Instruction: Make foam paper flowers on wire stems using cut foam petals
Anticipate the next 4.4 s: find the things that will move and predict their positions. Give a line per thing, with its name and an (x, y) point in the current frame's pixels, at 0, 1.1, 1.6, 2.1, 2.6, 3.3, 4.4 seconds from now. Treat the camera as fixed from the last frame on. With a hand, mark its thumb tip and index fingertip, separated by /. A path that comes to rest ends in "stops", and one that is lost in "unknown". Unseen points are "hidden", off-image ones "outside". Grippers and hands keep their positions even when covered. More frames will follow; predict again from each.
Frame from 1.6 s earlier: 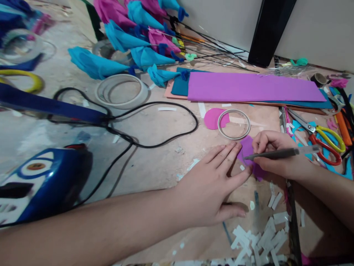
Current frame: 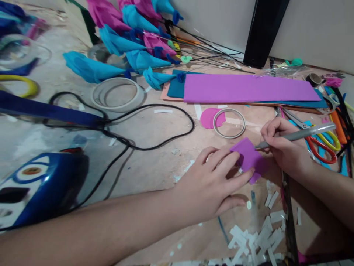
small purple foam piece: (251, 160) (242, 167) stops
grey pen: (295, 136) (280, 155) (276, 156) (276, 156) (279, 159) (280, 163) (281, 163)
left hand: (246, 201)/(250, 172) (234, 177)/(240, 171) stops
right hand: (262, 137)/(271, 139) (250, 164)/(260, 156) (248, 165)/(257, 159) (248, 163)/(257, 158) (248, 166)/(259, 161) (250, 173)/(263, 170) (252, 176)/(263, 172)

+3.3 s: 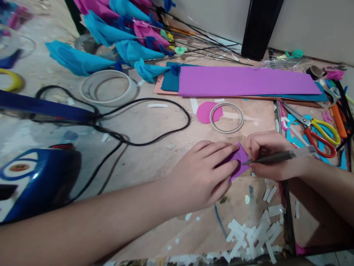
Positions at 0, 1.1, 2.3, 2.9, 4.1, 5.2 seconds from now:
small purple foam piece: (239, 162) (239, 162) (238, 161) (232, 166) (244, 163) (241, 161)
grey pen: (278, 157) (279, 157) (280, 158) (289, 143) (292, 145) (272, 156)
left hand: (232, 173)/(237, 165) (232, 173)/(238, 165) (231, 172)/(238, 165) (215, 163)/(233, 152) (238, 184)/(232, 172) (235, 174)/(232, 171)
right hand: (247, 168)/(260, 164) (249, 170)/(261, 166) (251, 171)/(261, 168) (253, 150)/(265, 147) (255, 142)/(262, 143) (245, 158)/(251, 155)

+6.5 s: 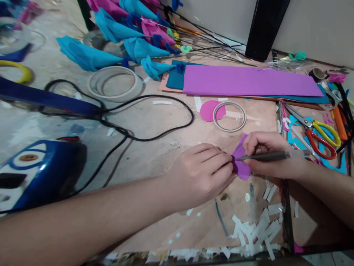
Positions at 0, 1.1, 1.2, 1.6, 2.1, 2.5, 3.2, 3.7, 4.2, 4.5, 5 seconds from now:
small purple foam piece: (242, 160) (240, 148) (244, 151) (243, 151) (238, 152) (238, 153) (236, 152) (237, 152) (244, 152) (245, 151) (237, 151)
grey pen: (272, 156) (302, 135) (303, 134) (279, 144) (269, 145) (267, 146) (266, 147) (267, 145) (290, 140) (290, 139) (267, 148)
left hand: (237, 172)/(233, 168) (238, 177)/(232, 169) (237, 172)/(229, 167) (232, 166)/(232, 162) (229, 169)/(233, 164) (229, 168)/(232, 164) (231, 167)/(231, 165) (229, 167)/(229, 165) (229, 166)/(230, 165) (232, 164)/(227, 166) (227, 161)/(230, 163)
right hand: (243, 165)/(251, 160) (272, 127)/(280, 131) (274, 123)/(279, 132) (250, 143)/(256, 144) (244, 148)/(249, 146) (240, 149)/(245, 147) (242, 154)/(245, 150) (242, 153)/(245, 151) (255, 138)/(263, 137) (257, 134)/(267, 134) (243, 157)/(247, 151)

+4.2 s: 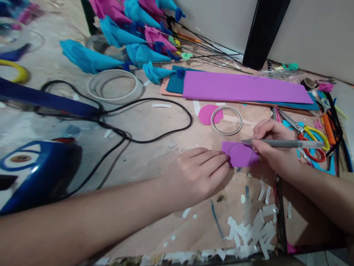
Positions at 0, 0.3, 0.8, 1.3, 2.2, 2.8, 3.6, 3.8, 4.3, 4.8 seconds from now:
small purple foam piece: (240, 154) (241, 154) (233, 154) (232, 154) (232, 154) (239, 155) (241, 155) (241, 155) (232, 155) (232, 156)
grey pen: (282, 143) (282, 143) (261, 151) (263, 151) (263, 154) (288, 138) (290, 136) (283, 139) (260, 158) (260, 151)
left hand: (225, 169)/(226, 167) (228, 166)/(223, 169) (224, 163)/(226, 165) (224, 162)/(225, 165) (222, 163)/(225, 165) (231, 167)/(233, 145) (231, 167)/(232, 149) (235, 171)/(231, 149) (228, 165)/(229, 149) (228, 164)/(229, 150)
right hand: (250, 141)/(258, 141) (252, 138)/(261, 137) (238, 159)/(243, 154) (240, 161)/(244, 156) (239, 165)/(245, 160) (261, 132)/(267, 132) (264, 129)/(269, 127) (259, 131)/(262, 136) (238, 158)/(240, 157) (237, 153)/(243, 150)

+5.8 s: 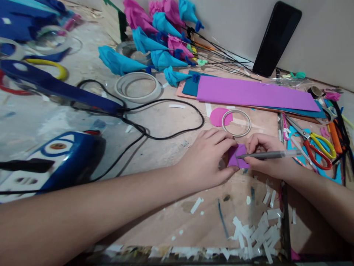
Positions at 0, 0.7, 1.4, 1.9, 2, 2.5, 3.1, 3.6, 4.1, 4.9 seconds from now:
small purple foam piece: (238, 157) (239, 156) (240, 155) (247, 156) (247, 156) (249, 156) (252, 160) (253, 170) (260, 163) (266, 164)
grey pen: (268, 155) (270, 158) (271, 161) (292, 148) (294, 146) (293, 139) (285, 146) (252, 139) (260, 140) (267, 142)
left hand: (237, 166)/(236, 151) (236, 166)/(235, 152) (236, 166)/(236, 150) (237, 168)/(238, 148) (235, 167)/(239, 149) (236, 164)/(241, 152) (246, 173)/(246, 149) (262, 160)/(251, 160) (261, 157)/(249, 153) (269, 161)/(252, 151)
right hand: (243, 159)/(250, 155) (244, 164)/(252, 159) (246, 168)/(253, 164) (260, 144)/(270, 146) (265, 139)/(273, 141) (277, 123)/(270, 130) (270, 130)/(267, 129) (255, 141)/(250, 133) (261, 136)/(262, 133) (272, 127)/(268, 133)

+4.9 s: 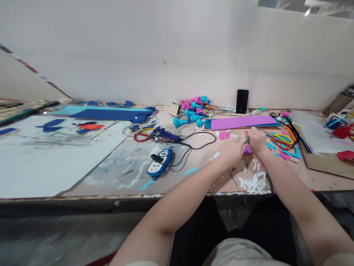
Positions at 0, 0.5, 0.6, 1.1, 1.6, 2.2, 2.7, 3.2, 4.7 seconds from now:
grey pen: (247, 140) (278, 131) (277, 131) (259, 136) (253, 139) (253, 140) (252, 141) (251, 140) hidden
left hand: (246, 145)/(240, 146) (240, 145)/(237, 149) (239, 146)/(237, 147) (239, 147)/(239, 148) (240, 148)/(241, 149) (239, 149)/(241, 147) (239, 148)/(240, 148) (238, 148)/(240, 147) (239, 152)/(239, 143)
right hand: (245, 131)/(247, 136) (278, 121)/(277, 129) (273, 122)/(272, 128) (258, 125)/(255, 137) (249, 131)/(249, 140) (243, 137)/(246, 144) (242, 137)/(245, 145) (241, 138)/(243, 145) (276, 134)/(273, 132)

